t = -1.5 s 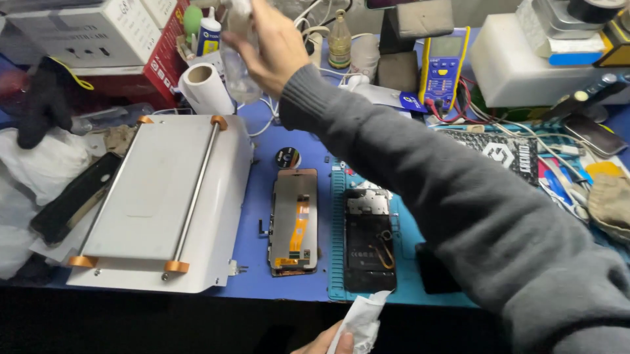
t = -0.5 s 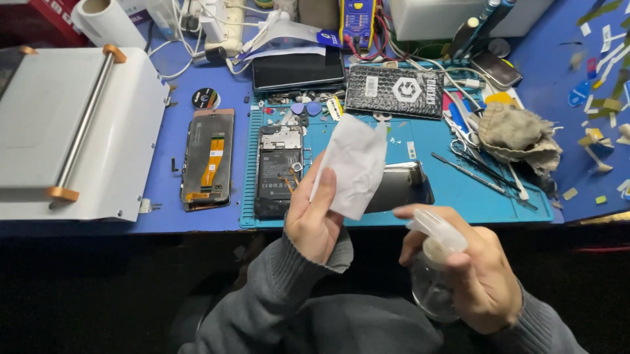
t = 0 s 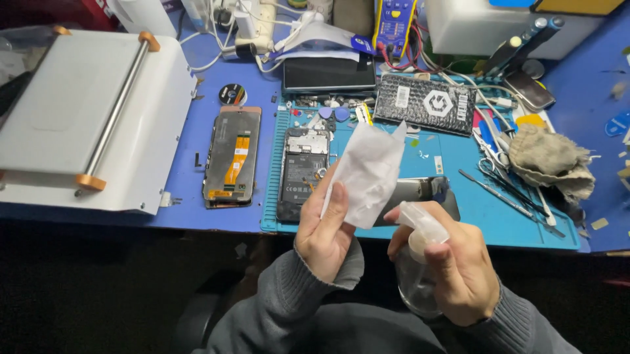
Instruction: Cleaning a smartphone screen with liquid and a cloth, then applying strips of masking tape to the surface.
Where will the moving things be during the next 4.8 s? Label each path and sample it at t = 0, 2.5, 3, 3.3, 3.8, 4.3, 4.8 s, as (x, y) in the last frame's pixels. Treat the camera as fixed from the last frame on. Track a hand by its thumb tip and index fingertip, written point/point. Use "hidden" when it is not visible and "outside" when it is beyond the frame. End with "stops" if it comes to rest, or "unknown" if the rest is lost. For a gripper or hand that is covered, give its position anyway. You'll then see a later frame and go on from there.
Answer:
clear plastic spray bottle: (420, 261) (186, 13) (186, 13) (186, 13) (186, 13) hidden hidden
white cleaning cloth: (368, 174) hidden (458, 213) (440, 238) (436, 225) (570, 206) (428, 191)
right hand: (439, 243)/(390, 220) (352, 157)/(338, 126) (484, 198)/(456, 202) (445, 231)/(440, 244) (456, 225)/(442, 228) (578, 213)/(578, 200) (418, 239)/(415, 193)

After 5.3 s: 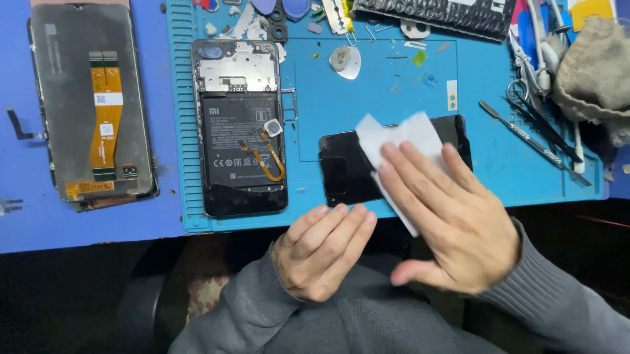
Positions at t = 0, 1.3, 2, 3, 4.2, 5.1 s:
white cleaning cloth: (404, 159) (362, 151) (357, 178) (362, 175) (355, 162) (474, 202)
left hand: (363, 237)/(374, 216) (341, 263)/(356, 245) (323, 245)/(330, 221) (321, 244)/(310, 233) (309, 267)/(282, 271) (374, 303)/(368, 282)
right hand: (394, 278)/(388, 158) (372, 266)/(357, 154) (344, 290)/(335, 173) (323, 282)/(335, 165) (301, 272)/(324, 156) (476, 193)/(457, 164)

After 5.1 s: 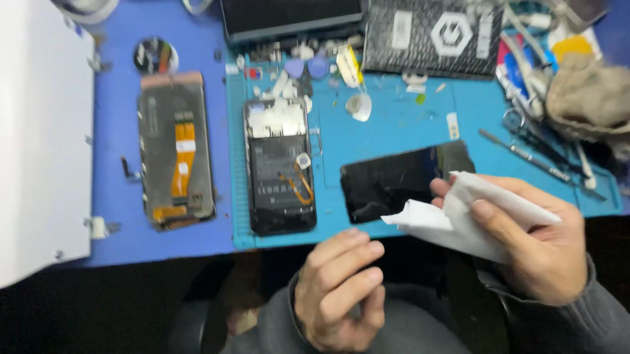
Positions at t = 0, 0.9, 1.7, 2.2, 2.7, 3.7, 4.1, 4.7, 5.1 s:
white cleaning cloth: (471, 216) (454, 247) (434, 245) (395, 189) (375, 195) (363, 185) (394, 188) (386, 177) (370, 211)
left hand: (380, 293)/(374, 276) (423, 253)/(433, 244) (394, 239)/(396, 223) (349, 251)/(354, 236) (356, 253)/(358, 233) (352, 256)/(350, 249) (355, 251)/(350, 249) (356, 253)/(345, 255) (356, 256)/(342, 257)
right hand: (470, 208)/(453, 186) (437, 255)/(445, 186) (461, 239)/(453, 225) (389, 226)/(374, 181) (377, 267)/(363, 191) (370, 252)/(354, 186) (381, 255)/(366, 191) (381, 253)/(368, 183) (369, 266)/(352, 197)

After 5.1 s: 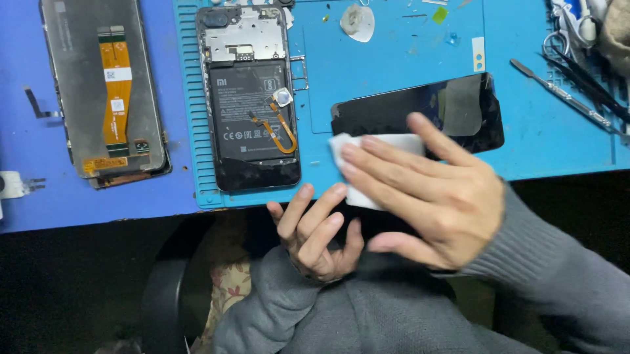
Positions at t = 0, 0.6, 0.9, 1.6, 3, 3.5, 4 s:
white cleaning cloth: (376, 167) (375, 137) (364, 149) (429, 153) (462, 129) (395, 152) (448, 108)
left hand: (354, 223)/(337, 224) (355, 220)/(339, 224) (354, 219)/(336, 223) (357, 217)/(337, 225) (346, 220)/(339, 229) (346, 217)/(351, 212) (349, 220)/(355, 216)
right hand: (373, 237)/(353, 148) (365, 231)/(341, 149) (355, 220)/(333, 143) (410, 227)/(403, 145) (428, 184)/(420, 134) (395, 207)/(382, 138) (422, 171)/(420, 104)

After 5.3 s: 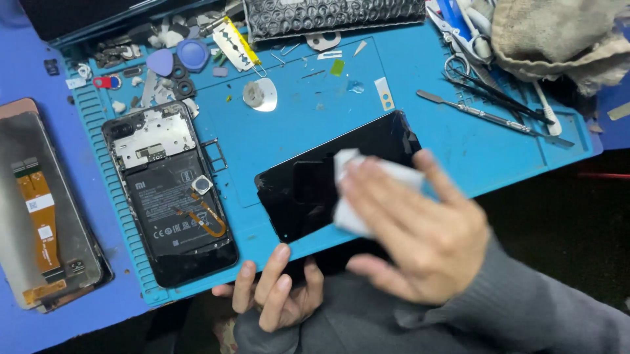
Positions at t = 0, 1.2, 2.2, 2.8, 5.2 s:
white cleaning cloth: (372, 192) (355, 214) (348, 228) (403, 159) (432, 140)
left hand: (307, 266)/(286, 282) (311, 268)/(284, 284) (297, 275)/(278, 290) (310, 266)/(282, 285) (310, 270)/(283, 284)
right hand: (343, 262)/(340, 176) (342, 287)/(348, 196) (327, 291)/(340, 203) (363, 215)/(394, 148) (420, 147)/(416, 134)

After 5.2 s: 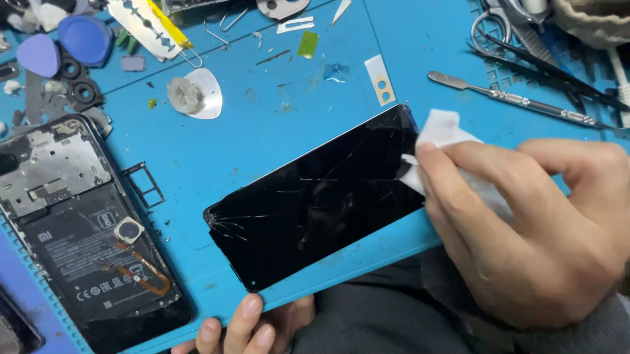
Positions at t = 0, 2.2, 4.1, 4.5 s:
white cleaning cloth: (448, 162) hidden (250, 275) (235, 279)
left hand: (297, 293)/(262, 326) (400, 318)/(381, 331) (244, 327)/(251, 289) (226, 333)/(250, 294)
right hand: (430, 174)/(423, 151) (452, 315)/(424, 297) (287, 341)/(262, 292) (278, 334)/(247, 293)

